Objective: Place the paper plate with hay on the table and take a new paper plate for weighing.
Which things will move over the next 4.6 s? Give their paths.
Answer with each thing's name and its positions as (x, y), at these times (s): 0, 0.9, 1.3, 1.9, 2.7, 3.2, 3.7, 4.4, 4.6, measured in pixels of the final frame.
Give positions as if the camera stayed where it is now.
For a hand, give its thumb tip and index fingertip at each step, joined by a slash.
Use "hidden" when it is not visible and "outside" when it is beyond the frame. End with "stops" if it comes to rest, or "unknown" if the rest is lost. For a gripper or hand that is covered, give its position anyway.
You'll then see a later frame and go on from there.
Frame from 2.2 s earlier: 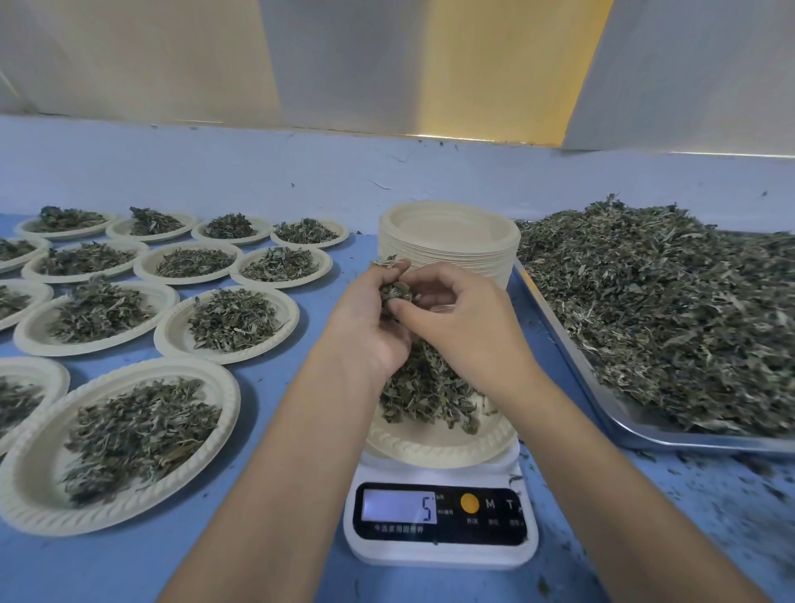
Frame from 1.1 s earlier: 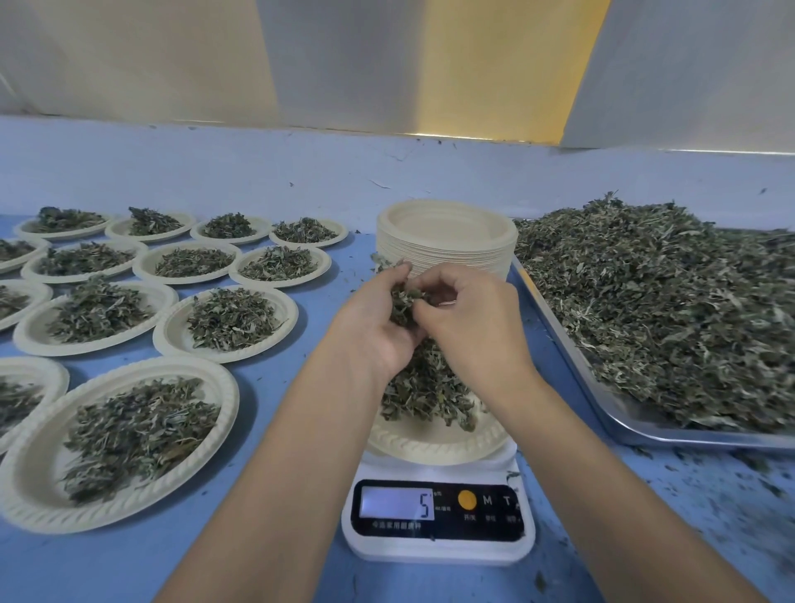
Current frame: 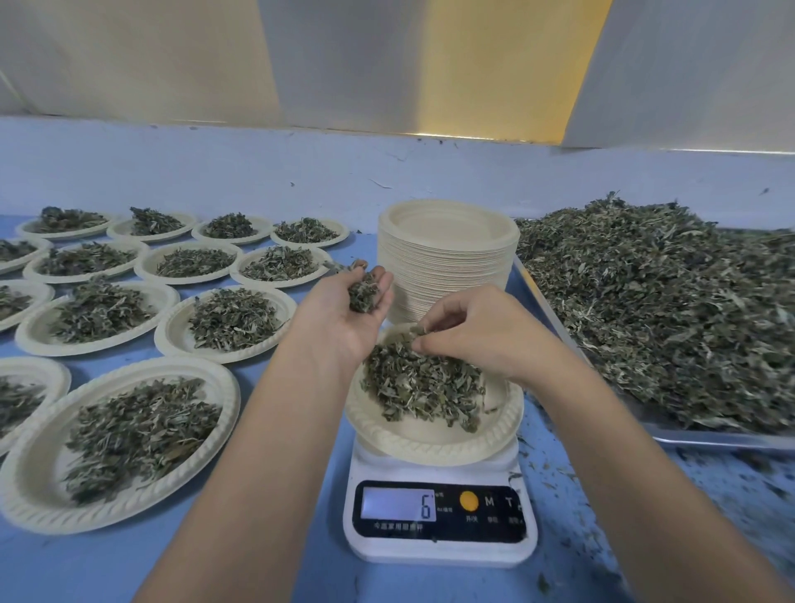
small clump of hay: (361, 292) (403, 293) (406, 301) (411, 294) (609, 331) hidden hidden hidden hidden
left hand: (368, 272)/(375, 263) (412, 259)/(425, 259) (412, 273)/(431, 273) (420, 261)/(432, 256) (572, 267)/(616, 290) (599, 264)/(621, 287) (537, 282)/(561, 286) (345, 322)/(364, 309) (351, 327)/(367, 312)
right hand: (406, 346)/(414, 339) (405, 290)/(405, 264) (417, 296)/(411, 281) (422, 272)/(434, 243) (646, 304)/(615, 297) (626, 297)/(614, 270) (558, 304)/(545, 279) (495, 328)/(475, 309) (494, 320)/(475, 306)

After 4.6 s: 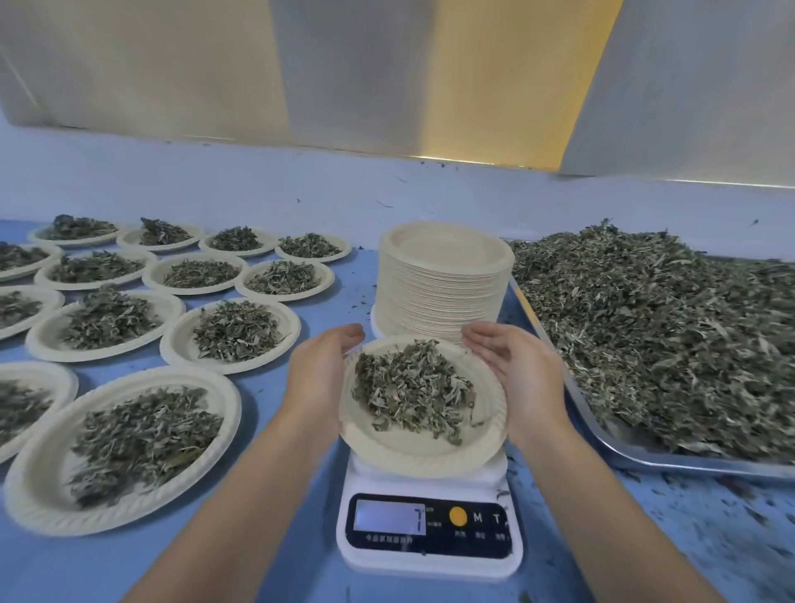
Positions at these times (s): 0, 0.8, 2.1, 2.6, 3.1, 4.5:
paper plate with hay: (422, 404) (180, 288) outside outside (4, 229) (4, 229)
left hand: (350, 343)/(366, 329) (96, 273)/(109, 245) outside unknown
right hand: (488, 341)/(470, 327) (242, 262)/(228, 268) (39, 211)/(35, 213) (30, 214)/(25, 216) (35, 208)/(32, 209) (401, 227)/(387, 227)

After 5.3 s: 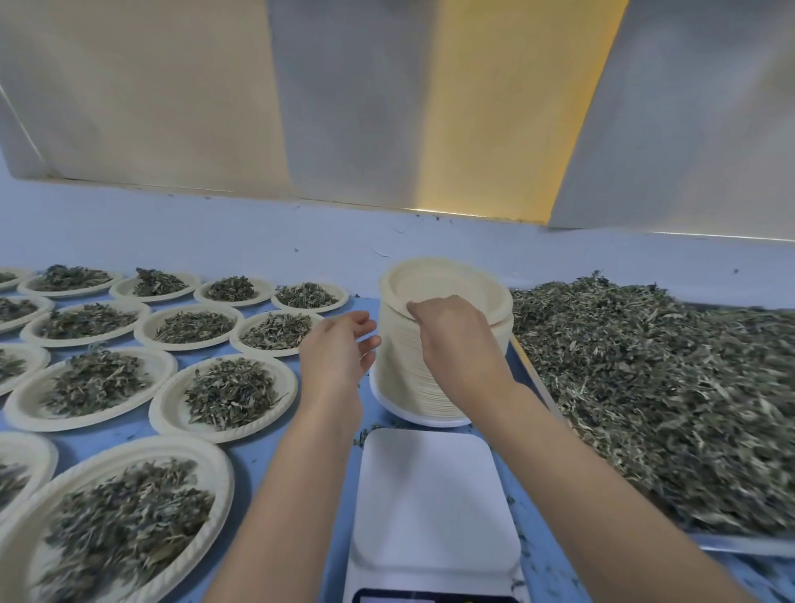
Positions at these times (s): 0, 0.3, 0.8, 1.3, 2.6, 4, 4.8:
paper plate: (446, 290) (420, 284) (441, 365) (437, 473) (439, 492) stops
left hand: (355, 324)/(369, 313) (361, 292)/(370, 315) (371, 355)/(367, 329) (368, 439)/(347, 433) (605, 378)/(627, 395) (572, 360)/(601, 377) (578, 371)/(606, 384)
right hand: (443, 321)/(423, 328) (426, 346)/(402, 325) (517, 345)/(514, 303) (489, 424)/(482, 409) (568, 418)/(602, 401) (558, 408)/(557, 387) (558, 399)/(553, 386)

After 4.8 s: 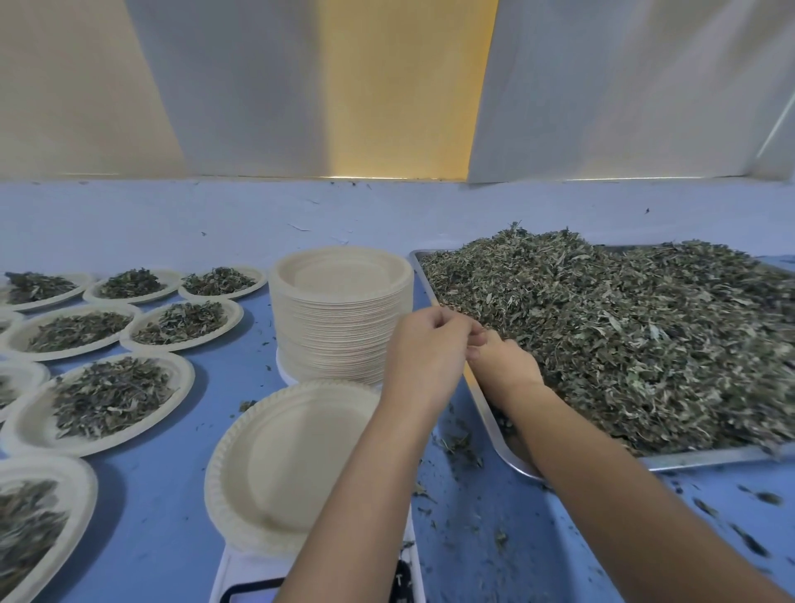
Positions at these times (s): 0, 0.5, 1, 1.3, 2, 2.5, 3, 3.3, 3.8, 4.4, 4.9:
handful of hay: (503, 367) (513, 357) (495, 298) (319, 330) (251, 416) (269, 414) (268, 483) stops
left hand: (465, 320)/(489, 329) (462, 327)/(475, 333) (406, 292)/(430, 296) (247, 287)/(290, 283) (288, 347)/(304, 337) (253, 347)/(253, 334) (228, 339)/(235, 324) (237, 335)/(236, 331) (256, 349)/(251, 336) (266, 335)/(280, 320) (251, 347)/(259, 324)
right hand: (474, 353)/(472, 341) (517, 317)/(506, 333) (494, 252)/(494, 266) (360, 250)/(349, 272) (268, 338)/(280, 343) (294, 323)/(306, 327) (281, 368)/(283, 372) (306, 332)/(280, 349) (304, 331)/(274, 352) (254, 368)/(247, 343) (299, 340)/(298, 328)

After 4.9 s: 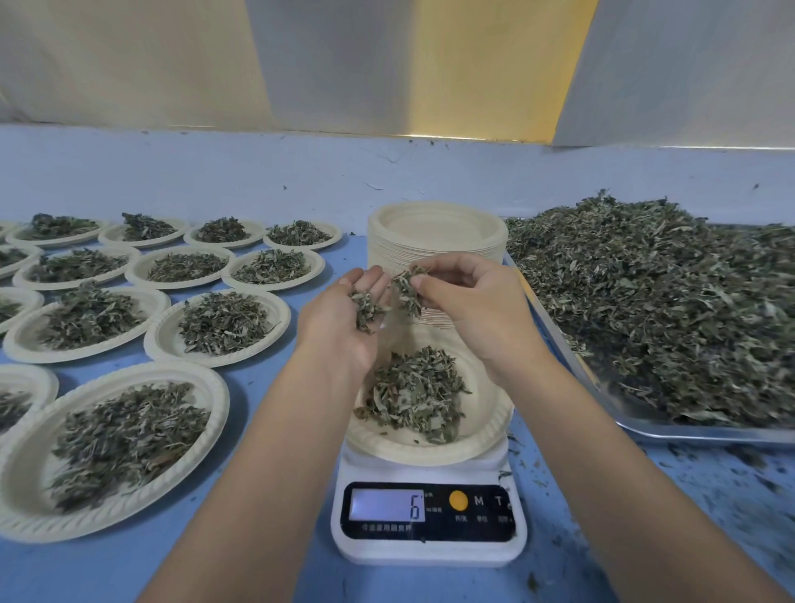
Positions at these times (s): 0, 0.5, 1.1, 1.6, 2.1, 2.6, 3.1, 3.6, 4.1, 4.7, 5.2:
left hand: (356, 286)/(365, 265) (334, 283)/(334, 258) (375, 280)/(389, 267) (373, 272)/(396, 257) (356, 274)/(377, 258) (328, 274)/(347, 255) (378, 272)/(401, 260) (501, 259)/(506, 258) (604, 256)/(632, 285) (598, 259)/(616, 282) (452, 255)/(459, 252)
right hand: (410, 280)/(414, 267) (402, 296)/(411, 304) (371, 301)/(371, 281) (381, 309)/(374, 287) (398, 285)/(403, 269) (406, 292)/(411, 284) (396, 290)/(396, 272) (526, 253)/(521, 242) (650, 305)/(620, 299) (613, 290)/(601, 268) (513, 285)/(492, 270)

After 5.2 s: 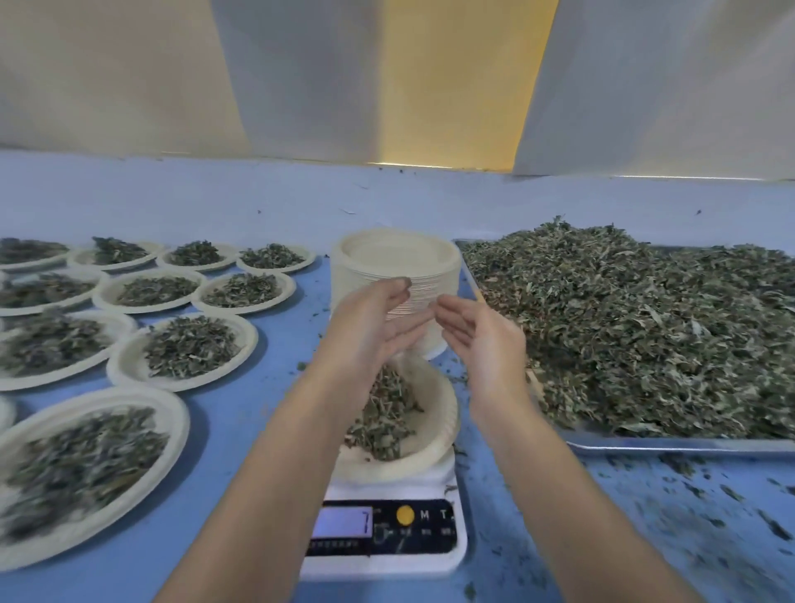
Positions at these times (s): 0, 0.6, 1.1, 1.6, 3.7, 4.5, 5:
paper plate: (375, 416) (369, 412) (340, 390) (131, 306) outside outside hidden
handful of hay: (379, 413) (366, 404) (335, 383) (128, 299) outside outside hidden
left hand: (401, 282)/(410, 279) (298, 343)/(317, 332) (298, 346)/(307, 323) (92, 287)/(103, 262) outside (149, 196)/(152, 189) (300, 248)/(314, 238)
right hand: (461, 308)/(440, 296) (437, 338)/(413, 332) (415, 320)/(391, 313) (251, 273)/(244, 279) outside (156, 196)/(149, 208) (371, 249)/(373, 263)

